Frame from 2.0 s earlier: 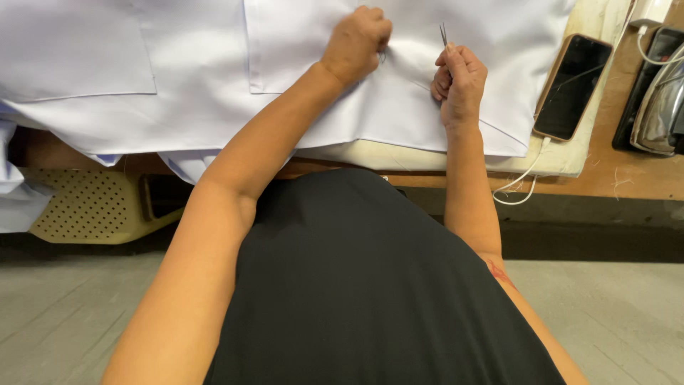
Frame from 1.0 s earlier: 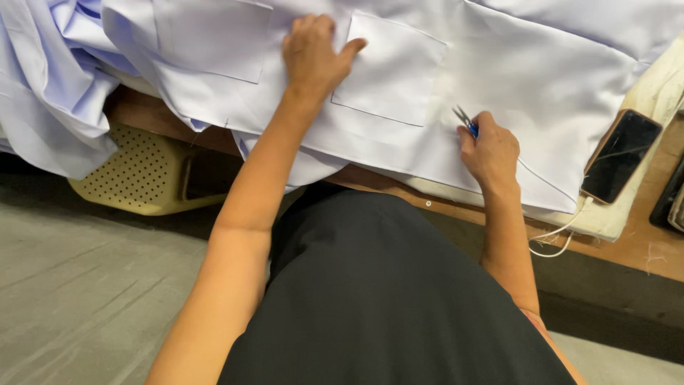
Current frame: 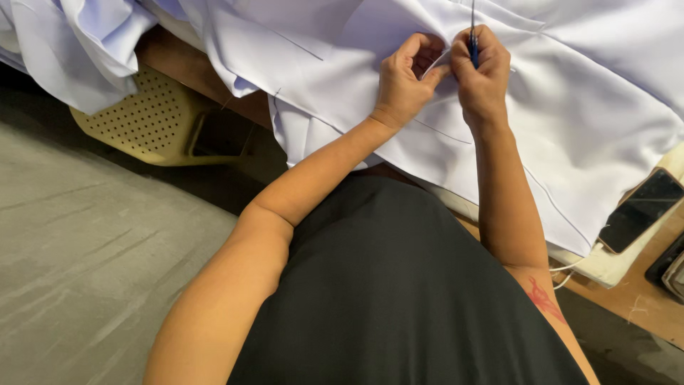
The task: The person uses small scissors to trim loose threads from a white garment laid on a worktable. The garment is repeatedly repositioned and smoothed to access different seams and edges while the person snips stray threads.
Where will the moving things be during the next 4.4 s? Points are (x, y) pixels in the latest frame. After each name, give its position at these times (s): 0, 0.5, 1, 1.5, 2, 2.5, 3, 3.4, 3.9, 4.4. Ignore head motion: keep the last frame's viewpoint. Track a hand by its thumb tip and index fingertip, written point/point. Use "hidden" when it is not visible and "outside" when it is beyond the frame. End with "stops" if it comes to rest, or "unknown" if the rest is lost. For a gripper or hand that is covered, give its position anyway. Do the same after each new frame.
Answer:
blue-handled thread snips: (472, 38) (454, 67) (466, 71) (460, 73) (494, 85) (492, 86) (486, 92) (483, 122) (446, 153) (415, 96)
white garment with pockets: (433, 86) (424, 82) (433, 79) (434, 81) (428, 57) (428, 57) (428, 57) (428, 57) (428, 57) (420, 36)
left hand: (447, 63)/(440, 54) (433, 66)/(430, 65) (437, 66)/(437, 65) (440, 71)/(438, 70) (279, 95)/(250, 95) (179, 81)/(181, 83) (163, 16)/(167, 23) (165, 62)/(126, 49) outside outside
right hand: (457, 42)/(459, 49) (438, 60)/(446, 55) (454, 66)/(468, 74) (457, 68)/(472, 79) (495, 86)/(487, 102) (492, 86)/(484, 100) (485, 91)/(480, 107) (460, 111)/(478, 114) (422, 152)/(441, 140) (405, 96)/(412, 85)

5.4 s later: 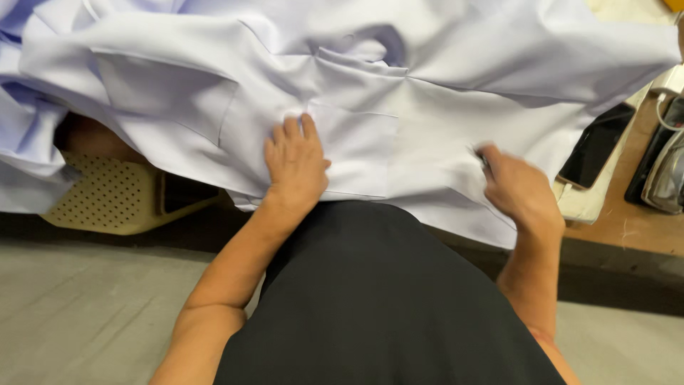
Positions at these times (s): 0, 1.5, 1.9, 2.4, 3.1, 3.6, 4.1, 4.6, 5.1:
blue-handled thread snips: (483, 161) (372, 118) (385, 119) (360, 85) (326, 71) (430, 43) (524, 64) (446, 90) (512, 76)
white garment with pockets: (342, 102) (339, 98) (337, 96) (331, 94) (328, 92) (351, 95) stops
left hand: (326, 159)/(308, 111) (337, 51)/(336, 57) (348, 65)/(339, 61) (311, 44)/(306, 58) (304, 49)/(300, 62) (346, 89)/(345, 90) (433, 94)/(432, 95) (424, 51)/(417, 60) (393, 67)/(392, 69)
right hand: (488, 164)/(483, 151) (379, 118)/(365, 108) (388, 121)/(373, 108) (360, 97)/(357, 90) (322, 76)/(343, 75) (428, 49)/(435, 51) (509, 54)/(499, 68) (433, 90)/(449, 88) (496, 74)/(507, 79)

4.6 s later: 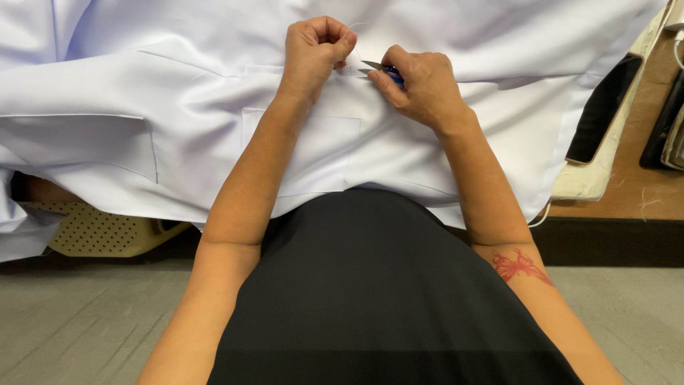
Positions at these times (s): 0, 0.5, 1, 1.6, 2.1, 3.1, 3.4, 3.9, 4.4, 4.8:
blue-handled thread snips: (385, 72) (450, 46) (428, 92) (500, 133) (519, 105) (562, 45) (567, 101) (579, 102) (561, 106) (567, 96)
white garment with pockets: (305, 86) (305, 86) (289, 90) (247, 55) (285, 61) (305, 59) (324, 76) (340, 83) (342, 88) (348, 89)
left hand: (356, 34)/(350, 44) (311, 57)/(310, 60) (253, 100)/(253, 112) (131, 32)/outside (341, 86)/outside (356, 66)/(333, 17) (468, 115)/(472, 109) (520, 94)/(532, 90) (518, 79)/(514, 83) (537, 83)/(532, 87)
right hand: (370, 73)/(389, 68) (434, 47)/(447, 50) (435, 93)/(431, 80) (488, 124)/(495, 117) (551, 19)/(561, 2) (556, 56)/(557, 53) (557, 95)/(555, 87) (560, 104)/(565, 91) (553, 109)/(569, 100) (558, 99)/(572, 98)

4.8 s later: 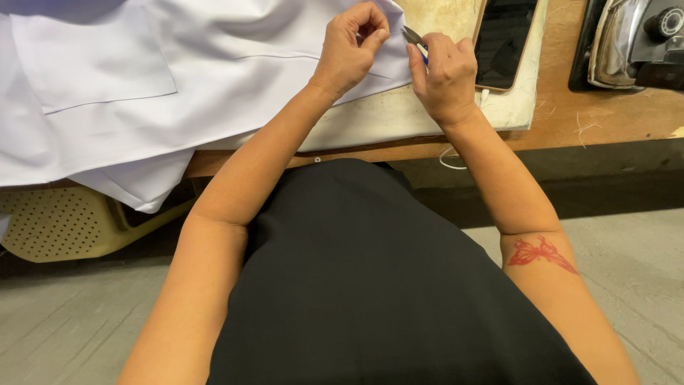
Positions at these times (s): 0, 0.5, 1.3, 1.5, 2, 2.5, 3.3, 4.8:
blue-handled thread snips: (418, 44) (404, 48) (357, 40) (323, 49) (335, 79) (342, 138) hidden (399, 42)
white garment with pockets: (187, 70) (189, 69) (153, 87) (158, 82) (115, 76) (155, 49) (188, 59) (188, 59)
left hand: (385, 34)/(379, 39) (382, 22)/(377, 29) (107, 147)/(81, 135) (227, 135)/(226, 134) (106, 153)/(108, 171) (36, 128)/(38, 115) (70, 44)/outside (376, 14)/(375, 15)
right hand: (411, 48)/(422, 46) (402, 54)/(413, 51) (344, 39)/(359, 33) (303, 58)/(317, 34) (355, 91)/(336, 76) (361, 142)/(346, 135) outside (392, 44)/(409, 53)

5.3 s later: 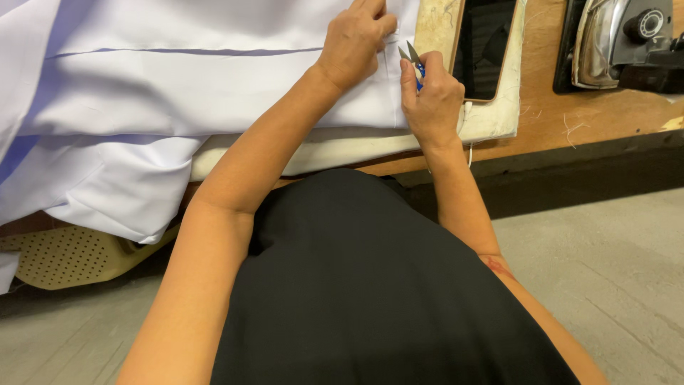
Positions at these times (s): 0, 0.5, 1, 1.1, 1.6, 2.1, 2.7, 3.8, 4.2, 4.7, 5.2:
blue-handled thread snips: (415, 65) (400, 46) (390, 25) (392, 21) (437, 28) (418, 58) (408, 50) (404, 52) (426, 31) (414, 17) (423, 26)
white garment with pockets: (187, 86) (187, 87) (183, 83) (184, 83) (184, 84) (187, 83) (188, 81) (200, 75) (198, 88) (205, 90) (210, 87)
left hand: (376, 38)/(383, 33) (372, 12)/(368, 15) (371, 9)/(367, 17) (370, 7)/(366, 16) (375, 35)/(382, 29) (383, 53)/(385, 42) (372, 40)/(376, 36) (387, 0)/(377, 6) (397, 6)/outside (394, 2)/(391, 1) (394, 12)/(392, 9)
right hand: (403, 61)/(416, 68) (392, 47)/(409, 54) (385, 28)/(400, 36) (388, 25)/(402, 33) (421, 22)/(434, 33) (407, 56)/(422, 66) (399, 54)/(416, 58) (396, 51)/(408, 61) (419, 22)/(422, 38) (406, 19)/(419, 23) (428, 23)/(417, 42)

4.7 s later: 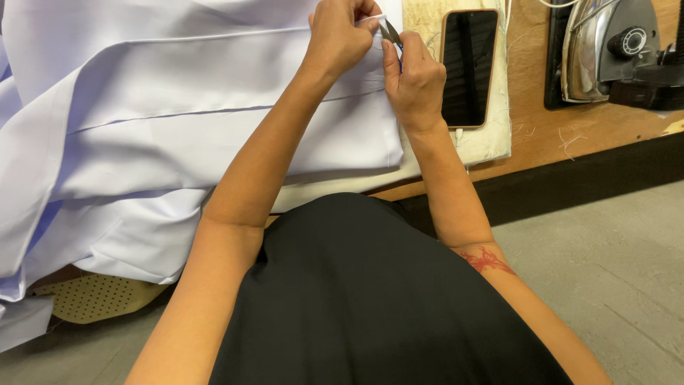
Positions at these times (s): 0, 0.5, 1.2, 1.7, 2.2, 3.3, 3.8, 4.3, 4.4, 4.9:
blue-handled thread snips: (392, 37) (400, 47) (432, 77) hidden hidden (168, 96) (209, 116) (136, 52) (132, 33) (114, 53)
white garment with pockets: (198, 123) (200, 122) (197, 116) (245, 113) (137, 143) (119, 136) (130, 133) (140, 130) (135, 136) (147, 123)
left hand: (374, 23)/(371, 22) (371, 36)/(368, 33) (375, 65)/(372, 73) (172, 146)/(177, 130) outside (57, 127)/(18, 107) unknown
right hand: (384, 40)/(397, 42) (404, 44)/(396, 62) (439, 62)/(416, 71) (526, 12)/(531, 2) outside (160, 101)/(163, 90) (193, 132)/(203, 133) (127, 68)/(132, 67) (123, 59)/(133, 63) (112, 64)/(121, 64)

